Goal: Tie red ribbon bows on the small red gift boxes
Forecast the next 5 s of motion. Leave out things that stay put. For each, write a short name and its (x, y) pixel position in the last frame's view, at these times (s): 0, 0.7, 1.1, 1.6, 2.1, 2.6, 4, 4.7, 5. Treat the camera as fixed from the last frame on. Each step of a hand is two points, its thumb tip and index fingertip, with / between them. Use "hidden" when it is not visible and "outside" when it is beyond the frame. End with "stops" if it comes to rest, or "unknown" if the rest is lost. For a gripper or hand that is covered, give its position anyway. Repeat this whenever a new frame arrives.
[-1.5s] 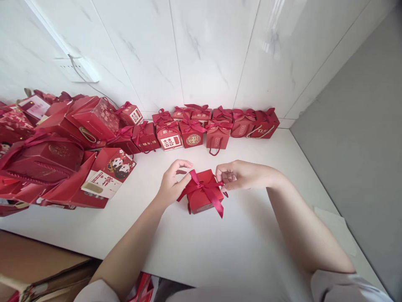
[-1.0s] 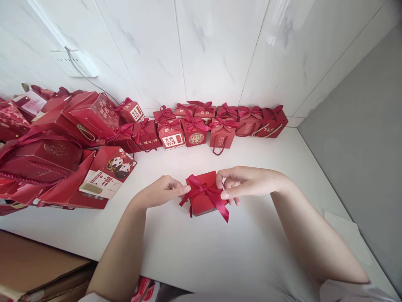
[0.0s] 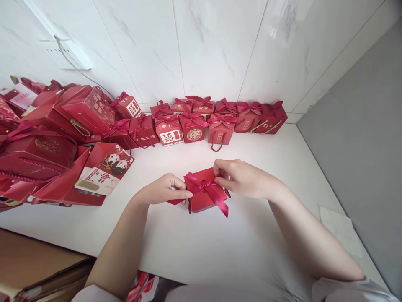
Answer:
left hand: (193, 195)/(185, 204) (194, 192)/(186, 203) (194, 194)/(189, 207) (195, 196)/(190, 209) (195, 196)/(191, 210) (195, 196)/(191, 209) (195, 198)/(196, 211) (195, 197)/(194, 210) (197, 195)/(193, 207)
right hand: (221, 179)/(224, 181) (220, 194)/(222, 183) (223, 176)/(219, 175) (214, 185)/(223, 182) (221, 189)/(227, 189) (223, 195)/(229, 190) (208, 176)/(218, 183) (216, 182)/(228, 187) (216, 179)/(228, 183)

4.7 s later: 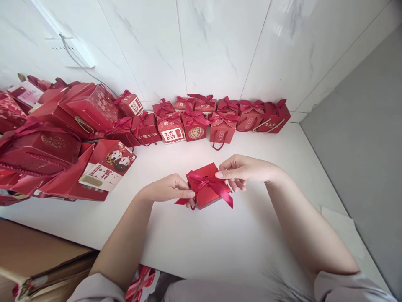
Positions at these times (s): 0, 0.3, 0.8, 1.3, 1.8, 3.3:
left hand: (196, 194)/(195, 206) (197, 192)/(193, 204) (197, 196)/(194, 207) (199, 192)/(191, 204) (197, 194)/(187, 205) (208, 181)/(206, 182)
right hand: (217, 179)/(228, 185) (216, 177)/(229, 181) (216, 176)/(227, 180) (215, 179)/(230, 180) (216, 179)/(232, 179) (216, 175)/(223, 178)

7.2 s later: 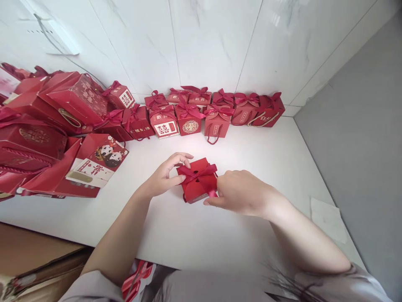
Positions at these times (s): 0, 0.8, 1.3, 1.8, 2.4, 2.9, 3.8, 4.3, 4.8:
left hand: (184, 177)/(189, 170) (179, 163)/(184, 161) (184, 158)/(186, 168) (186, 158)/(191, 160) (181, 168)/(177, 170) (183, 187)/(180, 197) (183, 190)/(175, 199) (170, 187)/(173, 169) (198, 208)/(184, 150)
right hand: (207, 198)/(224, 200) (213, 180)/(225, 191) (216, 181)/(226, 191) (219, 184)/(227, 193) (219, 168)/(215, 168) (210, 173)/(211, 176) (213, 175)/(213, 178) (226, 173)/(212, 160) (219, 195)/(197, 150)

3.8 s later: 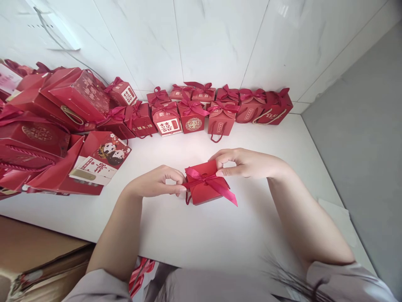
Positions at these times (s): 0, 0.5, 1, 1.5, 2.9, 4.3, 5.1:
small red gift box with ribbon bow: (205, 183) (205, 184) (204, 181) (197, 162) (193, 150) (198, 154) (198, 155)
left hand: (186, 190)/(178, 199) (174, 186)/(176, 167) (201, 207)/(188, 149) (193, 174)/(183, 143) (185, 158)/(185, 145) (186, 158)/(188, 146) (185, 160)/(189, 152)
right hand: (218, 174)/(217, 177) (231, 173)/(216, 159) (224, 195)/(201, 149) (211, 177)/(211, 131) (211, 164)/(213, 144) (211, 168)/(210, 148) (210, 167)/(210, 148)

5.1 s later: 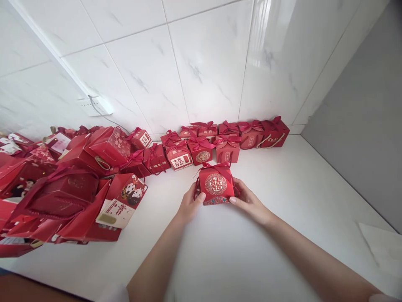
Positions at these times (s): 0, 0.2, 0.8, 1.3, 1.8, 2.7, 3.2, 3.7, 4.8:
small red gift box with ribbon bow: (216, 185) (216, 182) (213, 185) (223, 179) (210, 191) (218, 189) (220, 181) (207, 180) (194, 179)
left hand: (204, 192)/(206, 182) (203, 190)/(206, 181) (200, 190)/(204, 181) (211, 192)/(203, 176) (198, 187)/(204, 180) (209, 205)/(212, 182) (215, 195)/(205, 175) (217, 197)/(186, 172) (183, 180)/(202, 181)
right hand: (231, 197)/(226, 177) (230, 196)/(225, 175) (230, 203)/(225, 179) (227, 202)/(242, 170) (229, 199)/(227, 178) (236, 187)/(226, 176) (233, 192)/(229, 178) (228, 209)/(220, 199) (228, 202)/(224, 202)

